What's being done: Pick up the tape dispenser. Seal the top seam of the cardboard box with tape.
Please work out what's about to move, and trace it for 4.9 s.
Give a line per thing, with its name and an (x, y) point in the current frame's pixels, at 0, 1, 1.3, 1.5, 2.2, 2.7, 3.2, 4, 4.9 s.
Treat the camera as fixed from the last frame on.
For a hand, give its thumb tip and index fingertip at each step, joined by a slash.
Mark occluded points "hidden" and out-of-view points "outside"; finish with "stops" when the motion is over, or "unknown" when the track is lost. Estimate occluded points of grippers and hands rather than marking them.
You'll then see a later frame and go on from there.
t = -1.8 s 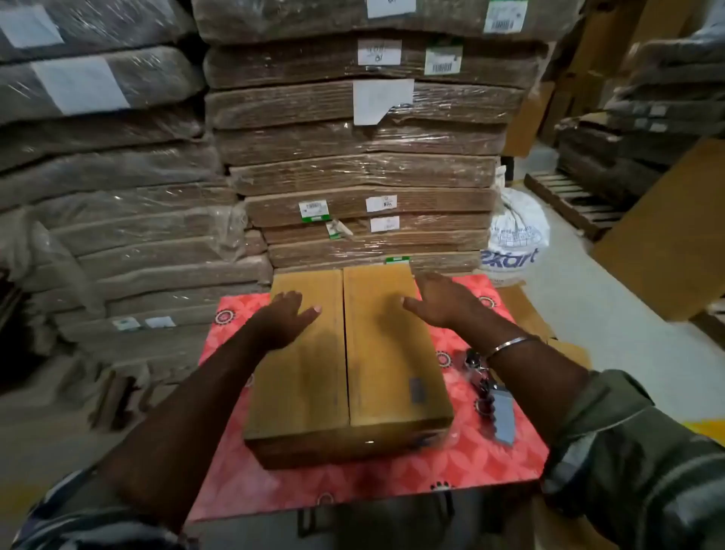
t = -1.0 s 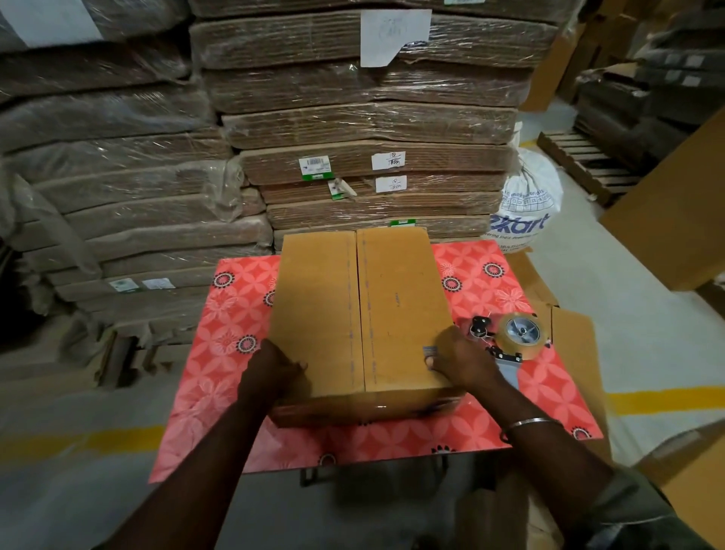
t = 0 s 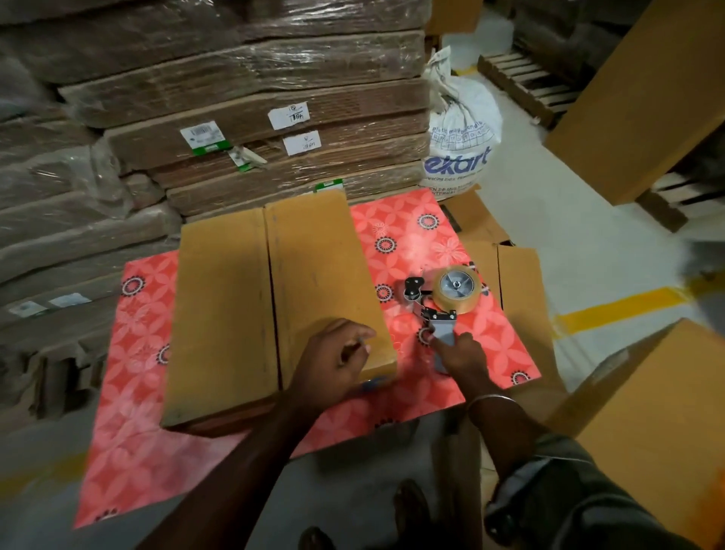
handheld tape dispenser: (442, 304) (491, 224) (461, 150) (373, 123) (6, 167) (91, 184) (130, 161) (128, 144) (169, 161)
left hand: (367, 347)/(374, 338) (386, 267)/(387, 274) (361, 221)/(389, 242) (329, 199)/(371, 212) (244, 242)/(250, 232) (241, 223)/(250, 212) (251, 205)/(268, 205) (256, 187)/(256, 187) (276, 211)/(274, 210)
right hand: (425, 332)/(450, 345) (460, 295)/(467, 289) (450, 244)/(456, 229) (422, 230)/(424, 208) (268, 266)/(271, 240) (246, 288)/(258, 260) (263, 273)/(272, 267) (255, 261)/(258, 263) (253, 258)/(257, 259)

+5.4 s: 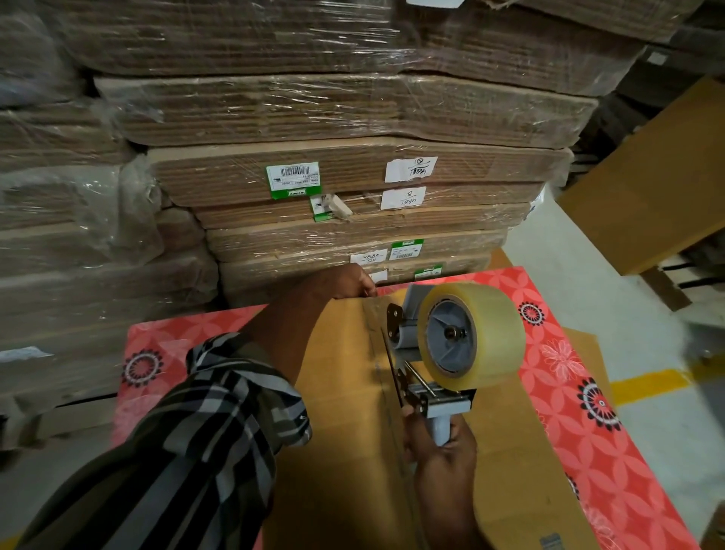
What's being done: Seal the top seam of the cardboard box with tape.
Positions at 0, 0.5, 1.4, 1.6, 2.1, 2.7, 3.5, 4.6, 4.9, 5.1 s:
handheld tape dispenser: (451, 354) (444, 356) (414, 363) (419, 383) (440, 450) (454, 456) outside outside outside outside
left hand: (355, 300)/(365, 301) (373, 285)/(368, 298) (364, 300)/(362, 299) (366, 299)/(363, 301) (371, 297)/(369, 294) (403, 365)/(423, 326) (412, 360)/(426, 326) (453, 511)/(483, 465) (468, 513)/(484, 467) (471, 516)/(486, 467)
right hand: (406, 410)/(413, 416) (401, 411)/(407, 416) (404, 431)/(408, 423) (407, 457)/(412, 457) (427, 542)/(429, 526) (429, 541)/(431, 533) outside outside outside outside

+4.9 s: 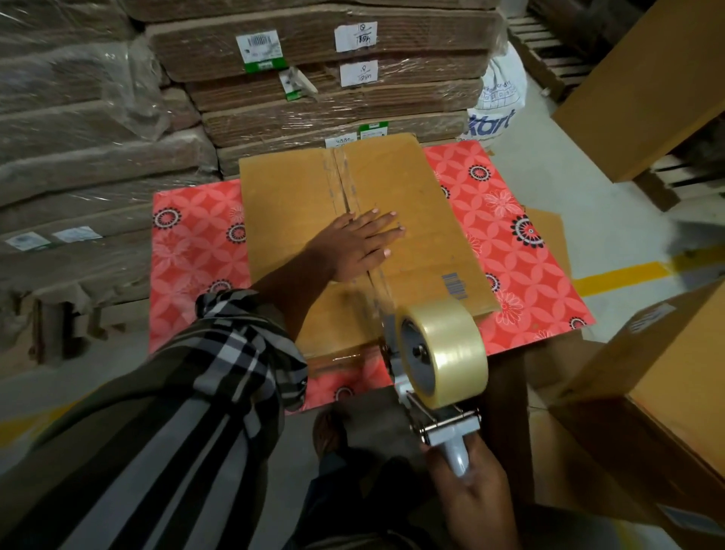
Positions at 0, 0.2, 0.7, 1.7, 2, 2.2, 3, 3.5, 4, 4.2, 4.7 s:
brown cardboard box: (360, 240) (360, 240) (360, 240) (398, 201) stops
handheld tape dispenser: (437, 374) (449, 395) (452, 415) (442, 336) (441, 340) (442, 350) (448, 380) (433, 332) (431, 322) (433, 316) (452, 313)
left hand: (388, 250)/(402, 225) (388, 249)/(402, 225) (379, 385)/(414, 315) (400, 290)/(425, 242) (397, 265)/(425, 243) (419, 261)/(422, 228) (426, 275)/(423, 227) (423, 270)/(421, 226) (414, 256)/(421, 226) stops
right hand: (423, 451)/(426, 431) (436, 477)/(439, 480) (444, 492)/(449, 499) (435, 394)/(437, 380) (436, 387)/(434, 376) (431, 393)/(427, 385) (442, 433)/(440, 443) (438, 392)/(442, 401) (440, 385)/(442, 385) (439, 380)/(447, 383) (471, 335)/(463, 377)

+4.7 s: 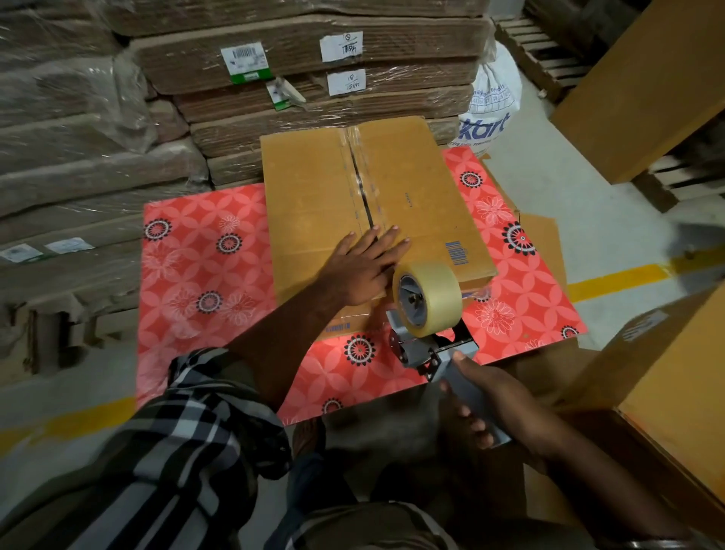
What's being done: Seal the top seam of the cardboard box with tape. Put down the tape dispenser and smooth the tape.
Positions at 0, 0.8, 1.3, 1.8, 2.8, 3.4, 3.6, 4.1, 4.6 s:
handheld tape dispenser: (433, 329) (410, 317) (409, 316) (438, 366) (524, 268) (486, 278) (482, 274) (488, 266) (499, 274)
left hand: (396, 271)/(405, 240) (365, 270)/(404, 239) (384, 270)/(404, 237) (385, 260)/(404, 237) (391, 305)/(387, 255) (380, 319)/(378, 267) (380, 319)/(378, 266) (382, 319)/(378, 267) (263, 266)/(217, 242)
right hand: (450, 353)/(444, 394) (416, 347)/(403, 372) (421, 350)/(432, 383) (450, 413)/(444, 440) (530, 309)/(518, 327) (501, 307)/(523, 309) (493, 303)/(514, 306) (505, 283)/(506, 270) (412, 255)/(446, 229)

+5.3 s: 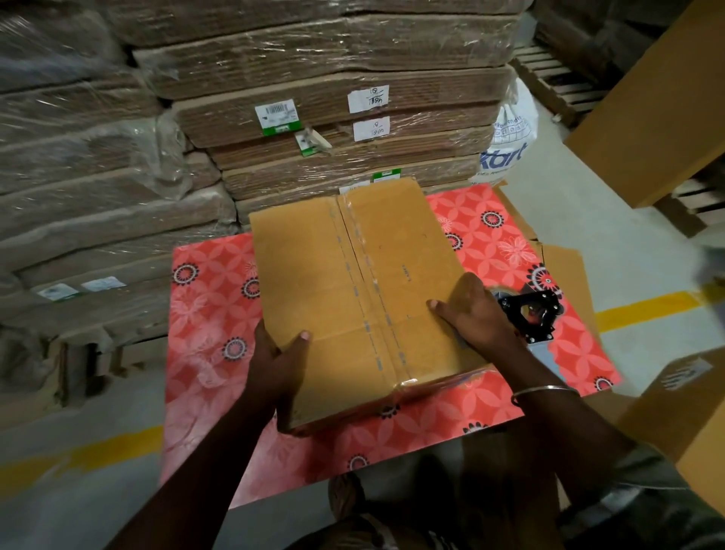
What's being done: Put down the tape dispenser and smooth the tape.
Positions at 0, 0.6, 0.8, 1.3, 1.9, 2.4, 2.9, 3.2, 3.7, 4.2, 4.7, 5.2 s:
left hand: (304, 333)/(281, 314) (311, 337)/(284, 317) (310, 339)/(283, 314) (314, 336)/(280, 304) (319, 330)/(269, 281) (318, 329)/(269, 280) (317, 333)/(265, 283) (316, 336)/(261, 290) (315, 334)/(256, 305) (313, 335)/(281, 306) stops
right hand: (429, 301)/(460, 281) (427, 294)/(457, 278) (426, 295)/(456, 278) (421, 302)/(449, 255) (356, 286)/(353, 254) (331, 225)/(338, 196) (357, 326)/(363, 293) (383, 401)/(380, 357) (420, 389)/(401, 386) (407, 374)/(405, 377) (395, 314)/(395, 314) (321, 190)/(334, 195)

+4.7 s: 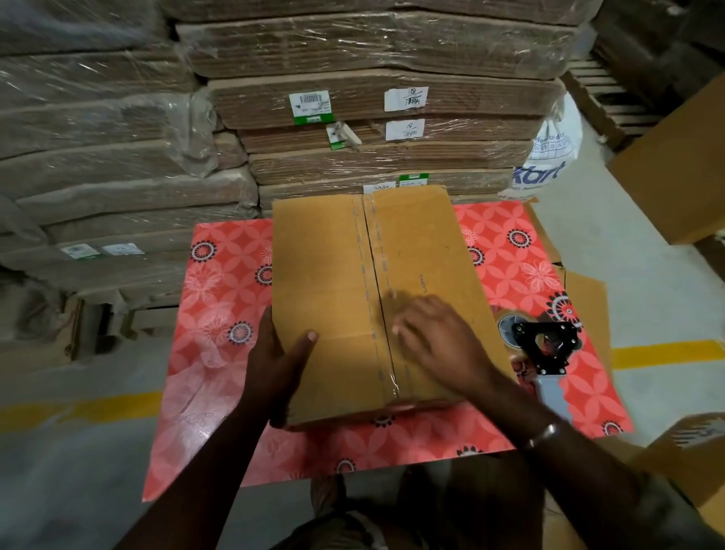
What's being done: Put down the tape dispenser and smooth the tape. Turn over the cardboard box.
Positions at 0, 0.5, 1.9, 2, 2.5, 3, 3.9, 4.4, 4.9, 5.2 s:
brown cardboard box: (381, 304) (381, 304) (356, 299) (348, 299) (368, 298) (366, 294) (384, 301) (398, 303) stops
handheld tape dispenser: (542, 354) (542, 354) (542, 354) (542, 354) (542, 354) (542, 354) (542, 354) (535, 348) (537, 346) (559, 327)
left hand: (313, 333)/(285, 300) (313, 331)/(284, 299) (305, 372)/(285, 356) (326, 387)/(303, 367) (248, 356)/(245, 357) (259, 303)/(245, 297) (299, 381)/(290, 382) (401, 361)/(388, 328) (449, 389)/(458, 362) (454, 385)/(464, 361)
right hand: (399, 327)/(399, 327) (343, 188)/(356, 194) (453, 296)/(464, 316) (447, 279)/(462, 293) (465, 328)/(499, 303) (413, 421)/(439, 394) (490, 364)/(496, 306) (531, 389)/(550, 399) (534, 377)/(535, 387) (551, 364)/(556, 377)

